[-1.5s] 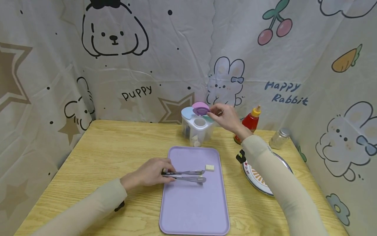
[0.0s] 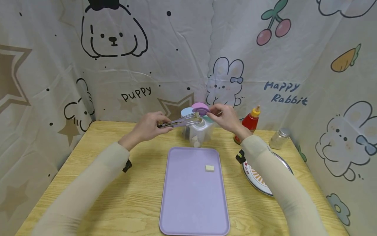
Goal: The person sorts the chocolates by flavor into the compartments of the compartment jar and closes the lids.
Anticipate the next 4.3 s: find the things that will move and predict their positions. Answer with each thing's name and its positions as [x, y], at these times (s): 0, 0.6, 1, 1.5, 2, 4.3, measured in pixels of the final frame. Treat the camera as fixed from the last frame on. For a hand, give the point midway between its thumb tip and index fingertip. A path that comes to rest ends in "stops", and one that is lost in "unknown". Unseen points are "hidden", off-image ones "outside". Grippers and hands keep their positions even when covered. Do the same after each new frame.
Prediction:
metal tongs: [180, 122] [178, 124] [177, 138] [184, 159] [192, 164] [185, 157]
white chocolate piece: [210, 168] [210, 168] [210, 168] [210, 168] [210, 168] [200, 159]
left hand: [172, 128] [171, 129] [169, 143] [178, 160] [185, 165] [177, 159]

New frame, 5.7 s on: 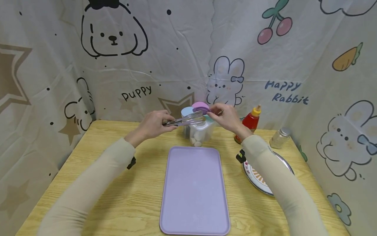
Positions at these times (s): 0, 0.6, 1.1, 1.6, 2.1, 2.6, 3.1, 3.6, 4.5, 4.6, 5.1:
metal tongs: [184, 121] [168, 128] [151, 141] [144, 150] [144, 153] [144, 157] [144, 157] hidden hidden hidden hidden
purple jar flip lid: [201, 110] [201, 111] [201, 111] [201, 111] [200, 111] [201, 111] [201, 110] [201, 111] [200, 118] [200, 118] [200, 121]
left hand: [176, 126] [161, 134] [146, 145] [140, 154] [140, 158] [146, 148] [173, 126] [192, 110] [196, 120] [196, 121] [196, 125]
right hand: [208, 113] [207, 113] [207, 113] [207, 113] [207, 114] [207, 113] [207, 114] [207, 114] [205, 121] [204, 123] [203, 126]

